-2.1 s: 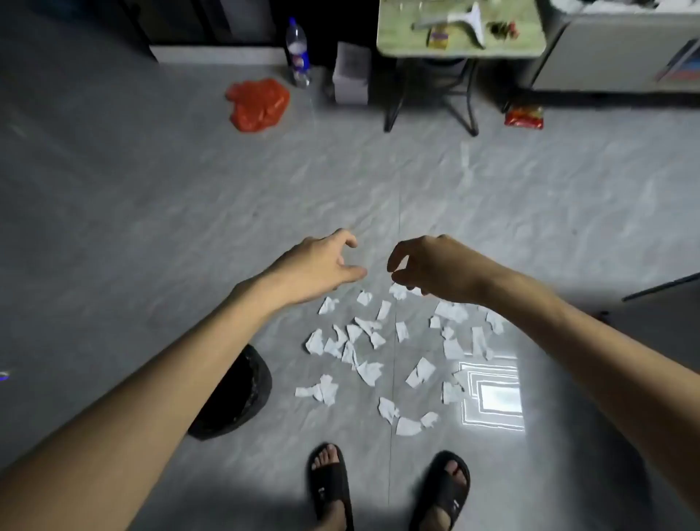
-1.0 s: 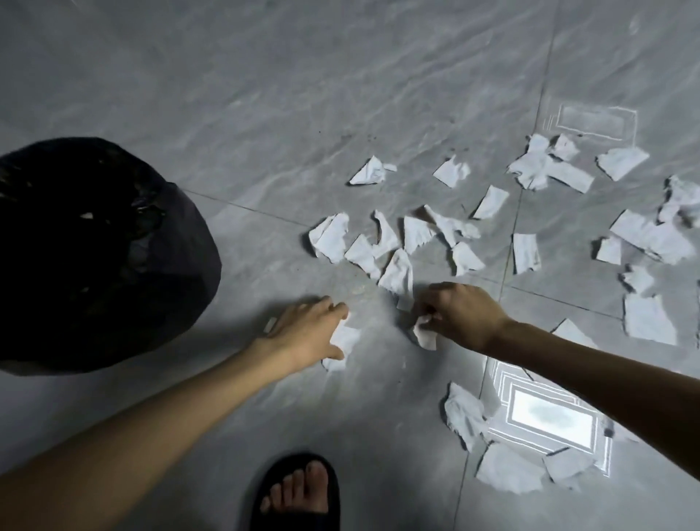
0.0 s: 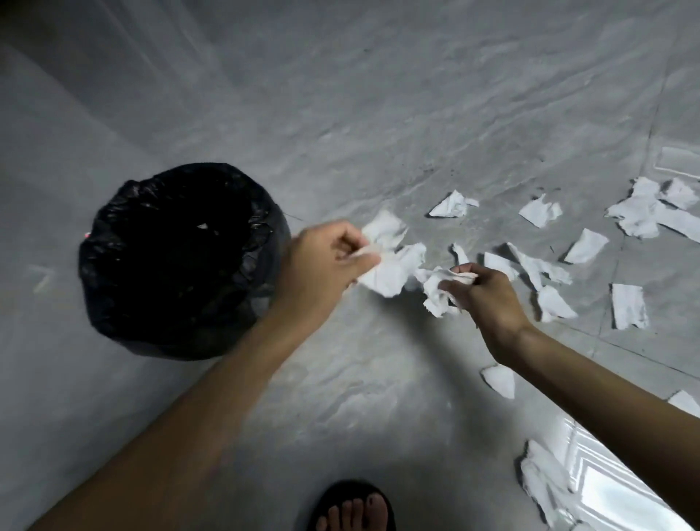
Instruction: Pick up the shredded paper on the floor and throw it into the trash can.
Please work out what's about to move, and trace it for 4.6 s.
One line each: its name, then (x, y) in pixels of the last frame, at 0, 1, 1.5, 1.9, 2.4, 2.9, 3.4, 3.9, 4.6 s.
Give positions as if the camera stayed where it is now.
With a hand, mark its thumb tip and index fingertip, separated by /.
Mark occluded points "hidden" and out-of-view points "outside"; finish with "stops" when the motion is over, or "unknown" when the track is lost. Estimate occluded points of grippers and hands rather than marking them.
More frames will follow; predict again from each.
white paper scraps: (383, 228) (383, 228) (383, 228) (420, 260) (433, 239) (465, 209) (277, 207) hidden hidden
white paper scraps: (440, 291) (440, 291) (440, 291) (444, 285) (460, 283) (521, 261) (333, 156) hidden hidden
white paper scraps: (499, 380) (499, 380) (499, 380) (499, 380) (499, 380) (499, 380) (499, 380) (499, 380) (493, 287)
left hand: (366, 252)/(358, 252) (181, 240)/(205, 221) (398, 209)/(414, 193) (408, 272)/(412, 252) (426, 237)/(424, 233) (457, 216)/(458, 215) (280, 224)/(276, 223) (334, 235)/(332, 208) (483, 294)/(488, 287)
right hand: (437, 279)/(438, 279) (263, 220)/(277, 187) (454, 273)/(454, 256) (460, 294)/(456, 292) (467, 287)/(463, 286) (519, 241)/(522, 243) (323, 163)/(321, 150) (414, 267)/(406, 261) (548, 328)/(549, 322)

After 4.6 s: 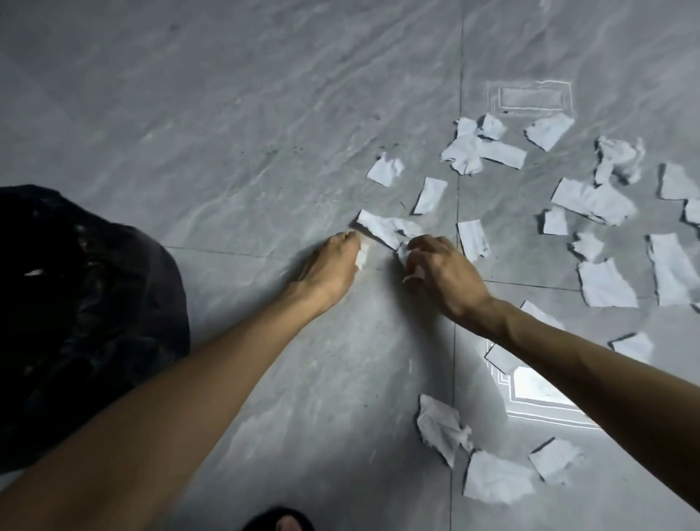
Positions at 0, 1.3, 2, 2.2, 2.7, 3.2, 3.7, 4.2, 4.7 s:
white paper scraps: (361, 255) outside hidden hidden hidden hidden hidden hidden hidden
white paper scraps: (413, 268) outside hidden hidden hidden hidden hidden hidden hidden
white paper scraps: (442, 427) (442, 427) (442, 427) (442, 427) (455, 440) (479, 378) (510, 344) (285, 233) (31, 352)
white paper scraps: (555, 459) (555, 459) (555, 459) (555, 459) (553, 462) (503, 480) (591, 335) (357, 230) outside
left hand: (350, 266)/(353, 258) outside (212, 222)/(219, 202) (370, 276)/(374, 265) (454, 446)/(466, 412) (493, 375)/(485, 361) (518, 335)/(509, 330) (260, 218)/(237, 210) outside
right hand: (411, 281)/(411, 275) (19, 196)/(15, 182) (348, 299)/(340, 292) (481, 391)/(466, 362) (547, 453)/(559, 453) (507, 464)/(511, 464) (598, 335)/(621, 334) (349, 226)/(358, 222) outside

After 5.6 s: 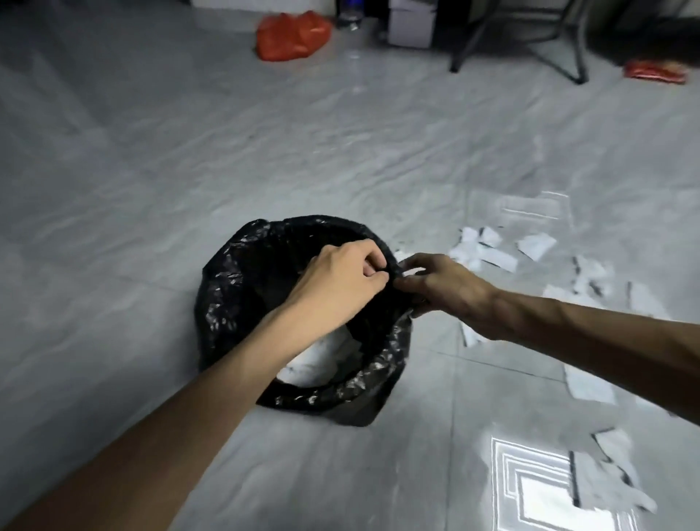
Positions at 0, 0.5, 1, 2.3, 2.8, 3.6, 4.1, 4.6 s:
trash can with black liner: (304, 317) (317, 310) stops
white paper scraps: (472, 334) (478, 334) (482, 335) (472, 298) (504, 202) hidden hidden hidden
white paper scraps: (607, 484) (607, 484) (624, 457) (559, 338) (526, 285) hidden hidden hidden
white paper scraps: (404, 261) (404, 261) (404, 261) (404, 261) (404, 261) (404, 261) (404, 261) (423, 254)
white paper scraps: (498, 258) (498, 258) (498, 258) (498, 258) (498, 258) (498, 258) (493, 256) (519, 248)
left hand: (394, 272)/(394, 267) (531, 356)/(531, 337) (468, 342)/(472, 334) (459, 289)/(455, 292) (476, 215)/(489, 210) (366, 212)/(383, 205) (464, 227)/(469, 221) (413, 259)/(407, 252)
right hand: (401, 283)/(396, 279) (585, 487)/(573, 447) (623, 453)/(631, 439) (556, 333)/(559, 332) (524, 284)/(519, 270) (411, 217)/(403, 203) (508, 265)/(505, 252) (523, 250)/(526, 249)

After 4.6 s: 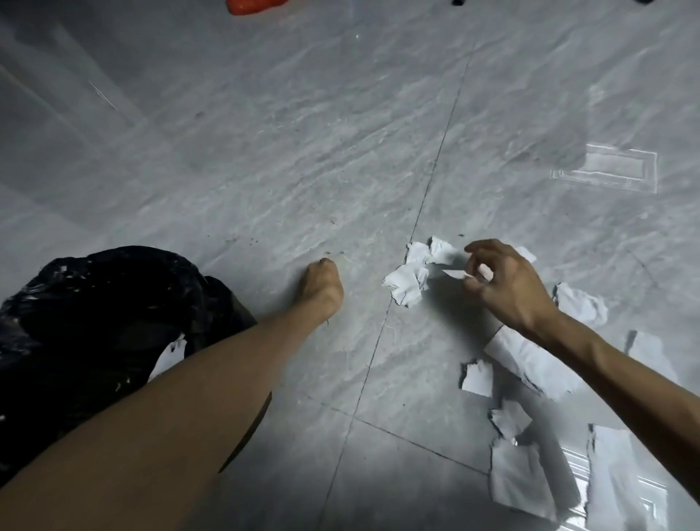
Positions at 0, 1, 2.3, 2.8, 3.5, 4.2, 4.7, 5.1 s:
white paper scraps: (465, 274) (392, 266) hidden hidden hidden hidden hidden hidden
small white paper scrap: (477, 378) (477, 378) (477, 378) (491, 402) (515, 443) (227, 293) hidden hidden
white paper scraps: (521, 478) (521, 478) (521, 478) (524, 458) (614, 450) (343, 303) hidden hidden
left hand: (327, 280)/(327, 268) (319, 278)/(305, 274) (487, 393)/(501, 358) (477, 408)/(488, 382) (502, 443)/(504, 441) (219, 318)/(197, 315) (57, 299)/(93, 263) (431, 320)/(444, 296)
right hand: (465, 279)/(468, 279) (390, 286)/(388, 282) (533, 439)/(535, 421) (562, 497)/(566, 497) (623, 478)/(635, 481) (341, 327)/(343, 324) (158, 344)/(133, 315) (495, 447)/(495, 397)

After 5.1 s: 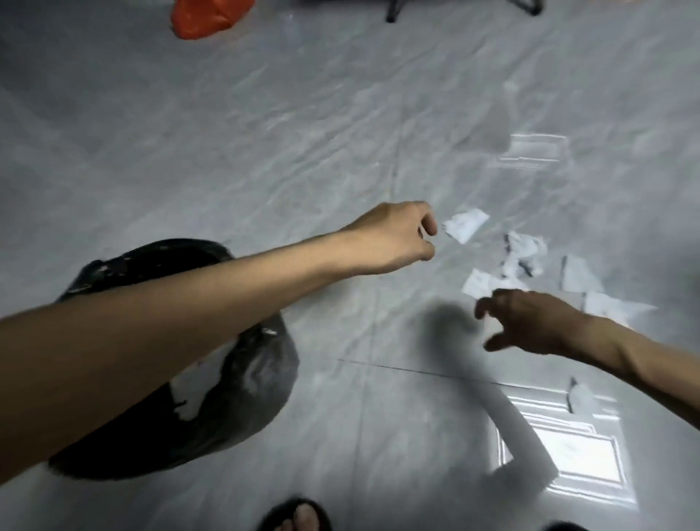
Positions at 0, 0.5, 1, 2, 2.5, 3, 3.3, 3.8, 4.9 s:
white paper scraps: (489, 286) (525, 301) (526, 310) (404, 189) (196, 282) hidden hidden hidden hidden
white paper scraps: (615, 309) (615, 309) (603, 314) (429, 247) (208, 236) hidden hidden hidden hidden
white paper scrap: (465, 224) (465, 224) (465, 224) (465, 224) (465, 224) (465, 224) (471, 222) (481, 219) (386, 202)
crumpled white paper scraps: (524, 254) (524, 254) (524, 254) (524, 254) (524, 254) (524, 254) (524, 254) (513, 251) (452, 212)
left hand: (429, 248)/(433, 233) (525, 311)/(531, 285) (531, 300)/(526, 303) (416, 173)/(434, 158) (136, 274)/(151, 265) (178, 239)/(202, 225) (386, 199)/(400, 188) (472, 228)/(480, 210) (370, 185)/(373, 184)
right hand: (485, 347)/(478, 316) (583, 402)/(583, 389) (607, 331)/(619, 333) (439, 249)/(433, 248) (210, 247)/(190, 237) (262, 234)/(247, 234) (449, 229)/(442, 224) (532, 262)/(519, 254) (425, 216)/(426, 218)

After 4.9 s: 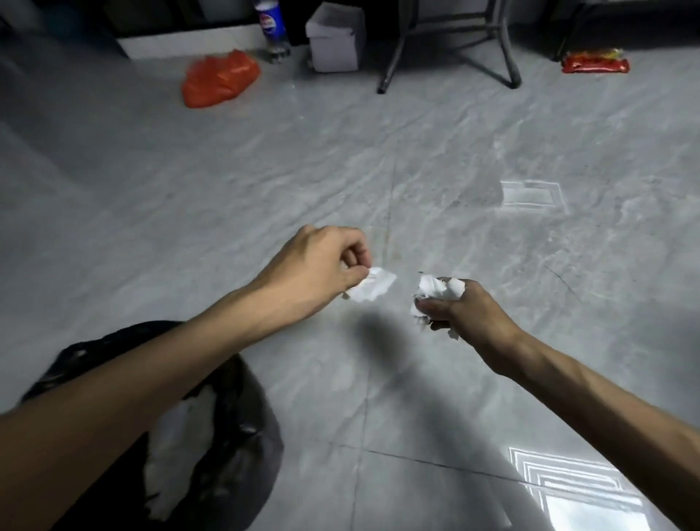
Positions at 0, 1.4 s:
left hand: (352, 276)/(354, 276) (325, 164)/(320, 171)
right hand: (411, 301)/(412, 303) (378, 176)/(383, 165)

